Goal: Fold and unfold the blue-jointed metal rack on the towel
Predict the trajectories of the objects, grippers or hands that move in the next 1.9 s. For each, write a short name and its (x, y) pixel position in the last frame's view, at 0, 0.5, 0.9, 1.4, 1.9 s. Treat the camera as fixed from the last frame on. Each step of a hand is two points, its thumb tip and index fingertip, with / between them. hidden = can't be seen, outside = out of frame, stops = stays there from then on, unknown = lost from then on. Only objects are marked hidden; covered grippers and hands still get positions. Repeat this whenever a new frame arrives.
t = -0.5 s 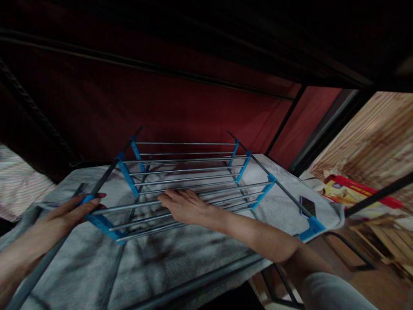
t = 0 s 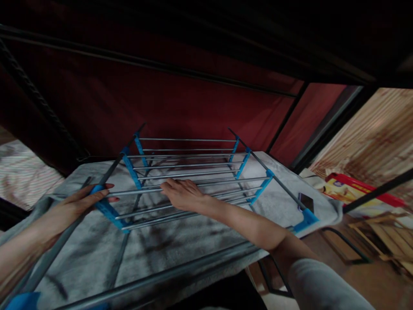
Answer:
metal rack with blue joints: (194, 191) (193, 193) (196, 200) stops

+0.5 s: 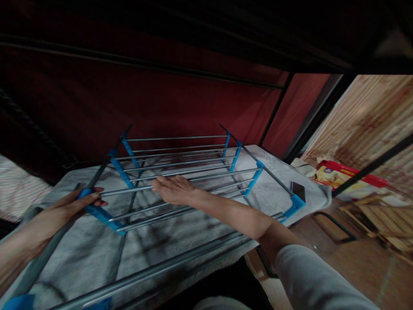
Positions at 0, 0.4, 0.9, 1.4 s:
metal rack with blue joints: (187, 189) (190, 195) stops
left hand: (102, 194)/(105, 189) (92, 189)/(106, 189) stops

